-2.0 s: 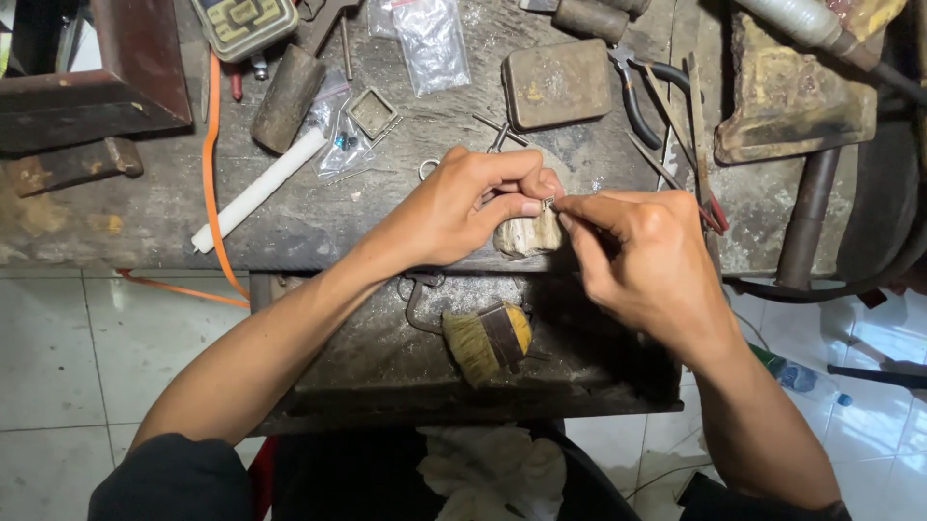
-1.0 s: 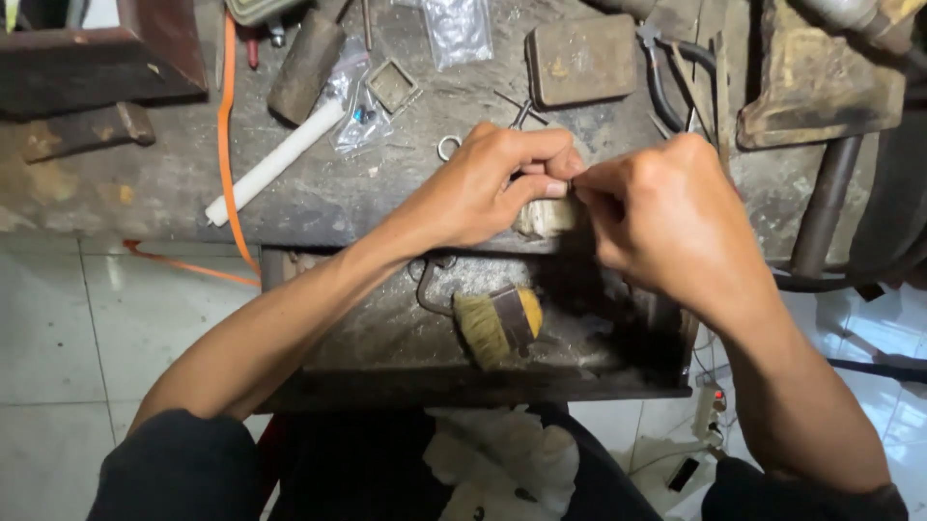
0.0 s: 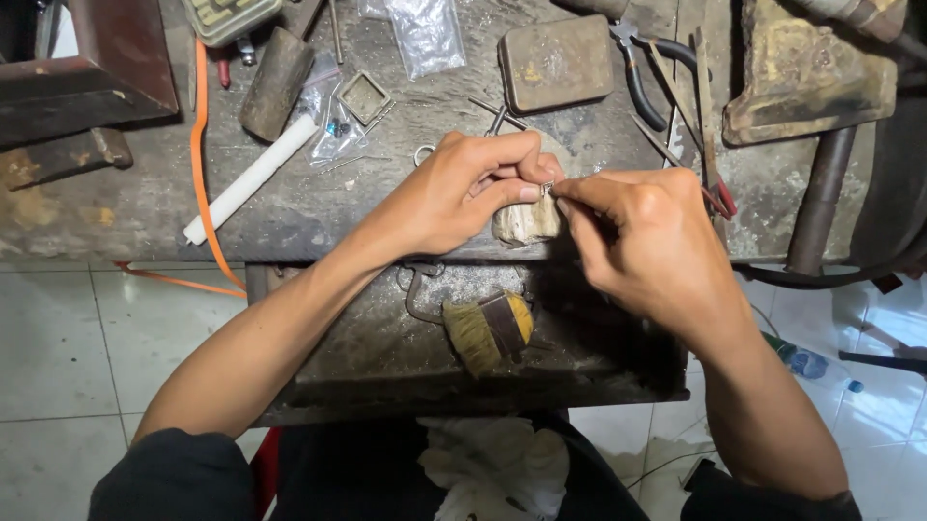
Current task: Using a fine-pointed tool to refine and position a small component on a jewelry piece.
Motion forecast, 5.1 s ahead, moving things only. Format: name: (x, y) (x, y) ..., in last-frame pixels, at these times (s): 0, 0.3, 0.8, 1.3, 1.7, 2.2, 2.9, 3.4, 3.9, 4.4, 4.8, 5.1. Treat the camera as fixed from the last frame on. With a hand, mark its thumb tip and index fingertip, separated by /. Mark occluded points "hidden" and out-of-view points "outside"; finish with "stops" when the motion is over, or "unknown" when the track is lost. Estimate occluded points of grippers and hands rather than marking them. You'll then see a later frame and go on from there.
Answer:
fine-pointed tool with wooden handle: (604, 224) (602, 221) hidden hidden hidden (601, 227) (587, 215) (599, 211) (614, 205) (659, 287) hidden hidden
left hand: (538, 190)/(532, 197) (538, 190)/(536, 198) (530, 189)/(517, 197) (525, 185)/(516, 197) (531, 187)/(520, 201) (534, 187)/(538, 191) (541, 184)/(538, 186) (532, 187)/(524, 199) (537, 192)/(533, 185) (543, 190)/(539, 186) (543, 186)/(543, 187) (542, 179)/(547, 178)
right hand: (570, 209)/(556, 193) (570, 208)/(554, 196) (579, 208)/(588, 242) (582, 221)/(583, 227) (582, 238)/(584, 237) (568, 205)/(553, 210) (569, 199)/(558, 210) (571, 194)/(580, 232) (571, 193)/(560, 190) (641, 285)/(646, 279) (644, 249)/(647, 224) (632, 240)/(629, 222)

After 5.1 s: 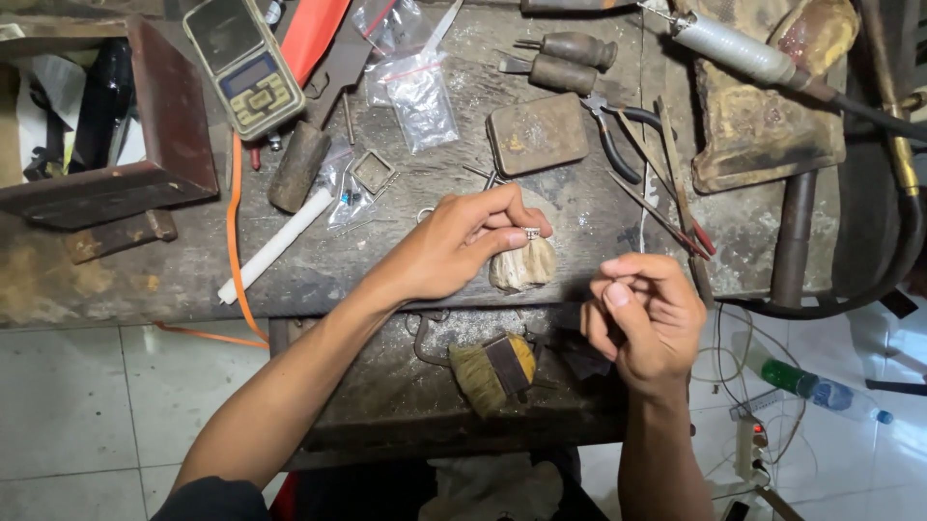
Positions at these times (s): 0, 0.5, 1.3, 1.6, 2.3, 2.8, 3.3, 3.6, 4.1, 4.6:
fine-pointed tool with wooden handle: hidden hidden hidden (598, 288) (587, 281) (570, 288) (569, 285) (576, 278) stops
right hand: (613, 285)/(609, 269) (610, 274)/(616, 258) (583, 275)/(592, 262) (563, 267)/(555, 255) (555, 249)/(547, 255) (558, 257)/(546, 259) stops

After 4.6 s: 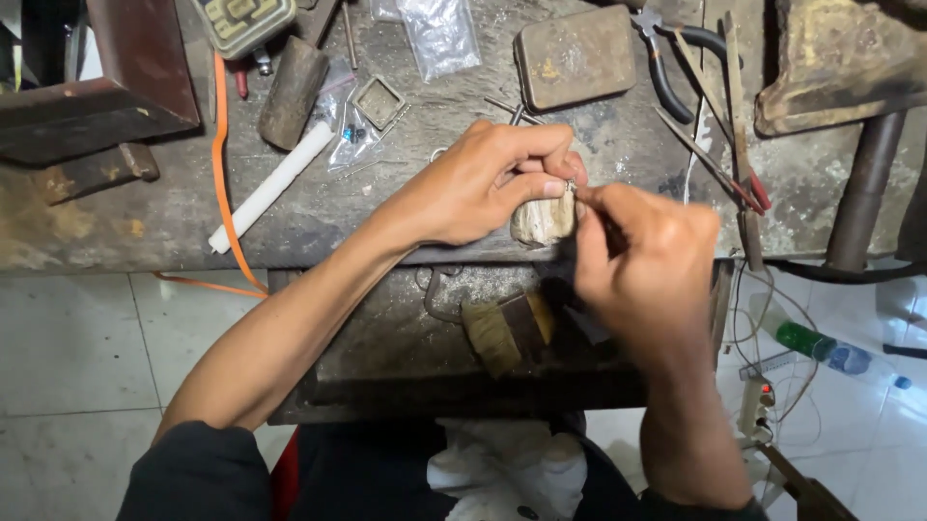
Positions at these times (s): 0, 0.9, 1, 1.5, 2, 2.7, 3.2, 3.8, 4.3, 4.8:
small silver ring with setting: (569, 187) (570, 189) (568, 187) (570, 187) (568, 173) (582, 166) (596, 182) (592, 191) stops
fine-pointed tool with wooden handle: (613, 232) (613, 221) (613, 219) (624, 231) (627, 228) (625, 231) (664, 232) (657, 233) (666, 214) (651, 227)
left hand: (569, 190)/(555, 192) (570, 190)/(554, 192) (567, 189)/(554, 192) (565, 187)/(546, 195) (559, 170)/(579, 172) (574, 174)/(604, 160) (589, 183)/(608, 175) (580, 191)/(588, 193) (583, 195)/(581, 194) (573, 192)/(565, 203)
right hand: (591, 207)/(580, 216) (593, 209)/(584, 224) (591, 207)/(592, 231) (590, 205)/(580, 203) (599, 202)/(588, 184) (593, 200)/(578, 188) (634, 199)/(625, 181) (619, 207)/(603, 194) (616, 201)/(601, 195) (607, 202)/(601, 198)

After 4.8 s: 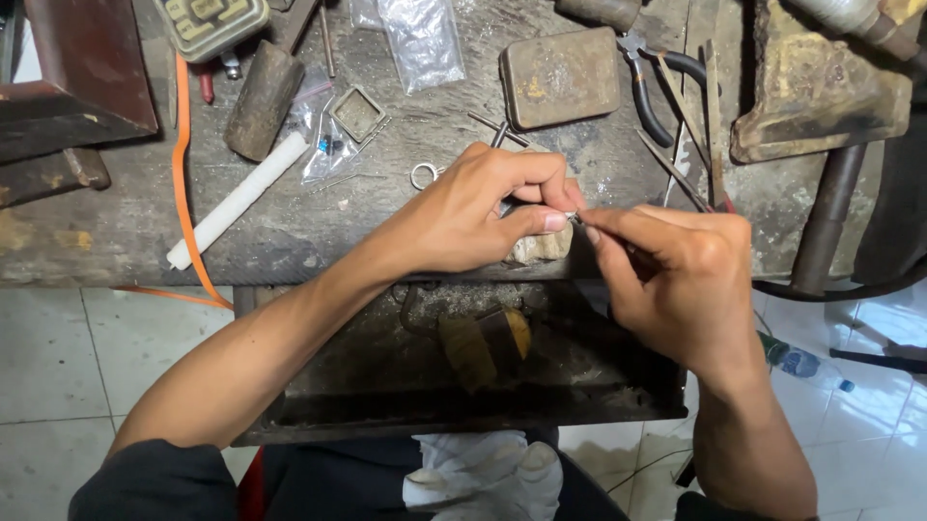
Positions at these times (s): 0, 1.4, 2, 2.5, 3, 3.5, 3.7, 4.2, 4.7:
fine-pointed tool with wooden handle: (634, 253) (635, 250) (646, 225) (620, 270) (617, 272) (642, 236) (638, 241) (630, 253) (632, 251)
right hand: (592, 226)/(585, 221) (596, 232)/(582, 213) (600, 210)/(593, 226) (590, 233)/(585, 229) (591, 232)/(611, 268) (594, 220)/(590, 225) (646, 241)/(617, 284) (593, 236)/(593, 241) (619, 274)/(617, 290)

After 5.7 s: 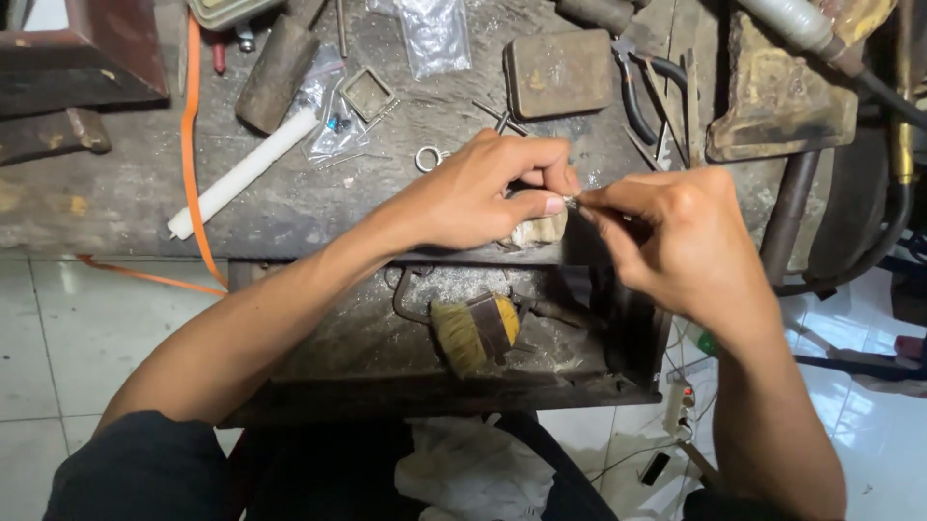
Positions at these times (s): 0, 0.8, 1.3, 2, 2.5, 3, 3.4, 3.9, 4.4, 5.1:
fine-pointed tool with wooden handle: (632, 224) (612, 249) (633, 208) (634, 219) (639, 222) (623, 241) (635, 212) (618, 246) (638, 208) (636, 191)

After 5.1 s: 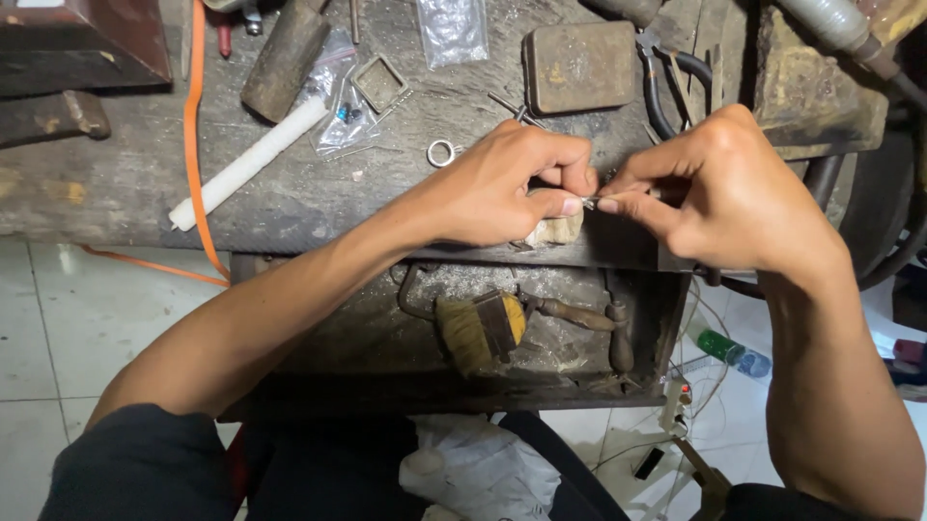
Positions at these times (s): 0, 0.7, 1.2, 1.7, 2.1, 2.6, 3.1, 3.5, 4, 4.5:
small silver ring with setting: (588, 203) (588, 201) (590, 195) (590, 205) (592, 206) (587, 204) (587, 203) (589, 203) (594, 192) (578, 176)
fine-pointed tool with wooden handle: (659, 192) (662, 205) (639, 231) (649, 249) (650, 242) (654, 236) (653, 235) (653, 237) (655, 238) (677, 206)
left hand: (573, 207)/(570, 205) (575, 205)/(570, 205) (564, 195)/(564, 203) (583, 201)/(593, 202) (584, 201)/(593, 201) (583, 200)/(587, 199) (583, 200)/(588, 199) (582, 201)/(589, 198) (586, 190)/(601, 182) (563, 175)/(587, 164)
right hand: (603, 202)/(609, 211) (604, 201)/(610, 209) (614, 210)/(612, 215) (612, 216)/(597, 210) (609, 212)/(598, 211) (606, 203)/(596, 212) (603, 204)/(592, 209) (608, 204)/(597, 209) (613, 200)/(600, 198) (655, 164)/(640, 128)

